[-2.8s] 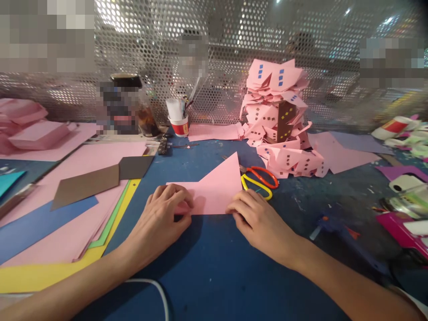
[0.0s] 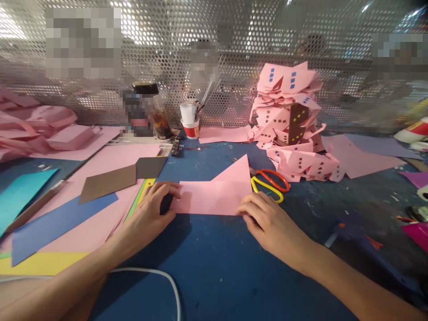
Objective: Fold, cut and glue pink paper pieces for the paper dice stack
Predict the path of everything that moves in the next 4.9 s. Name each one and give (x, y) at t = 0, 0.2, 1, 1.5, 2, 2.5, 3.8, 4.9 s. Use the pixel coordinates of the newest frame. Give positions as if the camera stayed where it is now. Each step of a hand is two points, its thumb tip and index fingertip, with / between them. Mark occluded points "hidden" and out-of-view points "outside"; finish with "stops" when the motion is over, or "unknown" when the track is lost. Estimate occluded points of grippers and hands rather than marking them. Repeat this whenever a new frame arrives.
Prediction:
left hand: (171, 206)/(178, 199) (169, 207)/(178, 200) (179, 207)/(182, 192) (173, 207)/(180, 192) (170, 207)/(178, 192) (167, 208)/(177, 194) (190, 219)/(206, 214) (196, 230)/(209, 228)
right hand: (248, 214)/(238, 217) (248, 214)/(238, 217) (248, 214)/(238, 217) (248, 214)/(238, 217) (248, 215)/(238, 217) (248, 214)/(238, 218) (236, 217)/(229, 219) (232, 221)/(232, 225)

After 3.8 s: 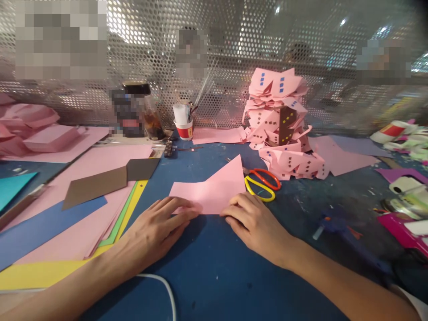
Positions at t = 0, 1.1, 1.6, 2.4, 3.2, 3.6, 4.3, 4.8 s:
pink paper sheet with a slanted edge: (214, 193) (212, 202) (212, 201) (214, 202) (215, 201) (219, 200) stops
left hand: (185, 220)/(201, 214) (192, 231)/(204, 228) (200, 235)/(218, 224) (201, 234)/(217, 223) (202, 232)/(216, 223) (214, 219)/(221, 215) (220, 216)/(220, 191) (211, 217)/(219, 191)
right hand: (231, 216)/(224, 218) (227, 220)/(227, 224) (224, 219)/(227, 218) (244, 218)/(236, 215) (250, 215)/(239, 218) (236, 217)/(233, 220) stops

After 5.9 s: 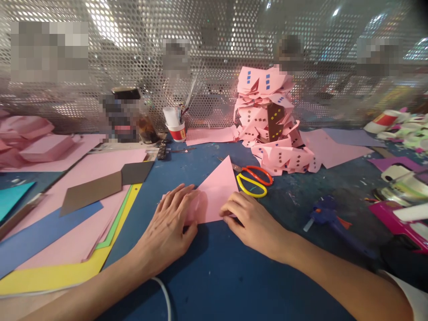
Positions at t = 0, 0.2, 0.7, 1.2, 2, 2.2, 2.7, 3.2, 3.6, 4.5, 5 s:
left hand: (192, 219)/(201, 194) (191, 219)/(200, 194) (180, 220)/(190, 193) (188, 218)/(187, 192) (172, 221)/(183, 192) (172, 221)/(183, 193) (165, 223)/(176, 193) (162, 223)/(174, 193) (158, 223)/(170, 193) (153, 223)/(164, 194) (148, 225)/(164, 195)

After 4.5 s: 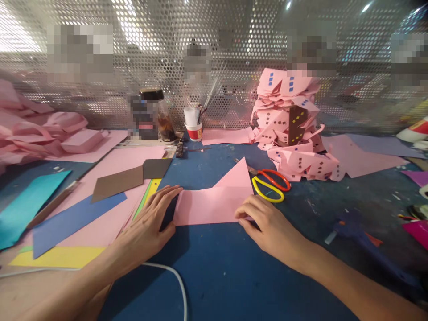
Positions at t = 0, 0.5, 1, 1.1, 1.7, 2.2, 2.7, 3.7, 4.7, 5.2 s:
pink paper sheet with a slanted edge: (219, 202) (218, 202) (219, 202) (219, 202) (219, 203) (221, 203) (220, 201) (218, 202) (221, 209) (220, 223)
left hand: (171, 218)/(183, 190) (167, 219)/(182, 191) (178, 216)/(183, 190) (174, 217)/(182, 191) (171, 214)/(182, 190) (180, 210)/(183, 188) (193, 219)/(191, 191) (192, 215)/(186, 186) (165, 207)/(185, 203) (207, 220)/(220, 202)
right hand: (245, 218)/(239, 222) (244, 217)/(238, 221) (245, 218)/(238, 221) (244, 218)/(239, 221) (244, 218)/(238, 221) (255, 202)/(248, 203) (272, 186)/(269, 185) (242, 210)/(237, 197) (260, 207)/(258, 212) (256, 219)/(256, 226)

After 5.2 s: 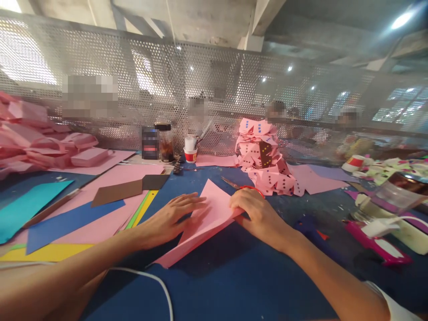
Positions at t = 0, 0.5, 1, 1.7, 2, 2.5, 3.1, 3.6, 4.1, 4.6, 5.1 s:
pink paper sheet with a slanted edge: (207, 218) (212, 230) (219, 229) (221, 235) (221, 236) (222, 238) (224, 243) (213, 249) stops
left hand: (197, 218)/(208, 206) (202, 230)/(209, 216) (196, 214)/(205, 206) (194, 212)/(195, 200) (194, 213)/(193, 197) (189, 211)/(188, 196) (177, 203)/(183, 196) (176, 197)/(182, 197) (209, 220)/(219, 217) stops
right hand: (234, 211)/(233, 214) (247, 202)/(239, 206) (247, 198)/(238, 199) (243, 202)/(239, 203) (245, 203)/(239, 204) (245, 202)/(239, 202) (242, 204)/(236, 205) (234, 207)/(231, 208) (234, 204)/(232, 206) (237, 209)/(233, 209) (237, 211)/(233, 210)

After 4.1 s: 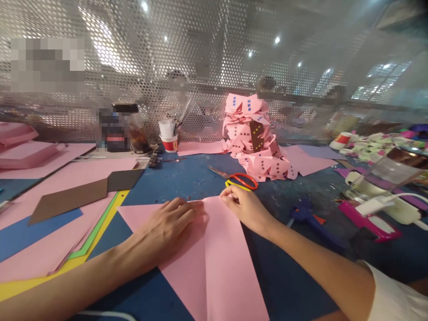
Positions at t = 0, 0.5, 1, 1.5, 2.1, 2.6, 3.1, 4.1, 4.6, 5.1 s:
pink paper sheet with a slanted edge: (204, 254) (203, 251) (202, 251) (203, 253) (204, 253) (204, 253) (204, 254) (206, 247) stops
left hand: (195, 221)/(207, 215) (194, 223)/(207, 213) (195, 223)/(208, 212) (191, 226)/(207, 220) (192, 229)/(208, 214) (193, 234)/(208, 224) (192, 234)/(208, 222) (194, 246)/(209, 226) stops
right hand: (225, 198)/(223, 200) (228, 202)/(223, 202) (229, 204)/(223, 203) (226, 204)/(221, 205) (227, 204)/(221, 205) (224, 210)/(218, 210) (227, 213)/(218, 214) (224, 204)/(219, 206) (229, 216)/(222, 216) (229, 216)/(223, 215)

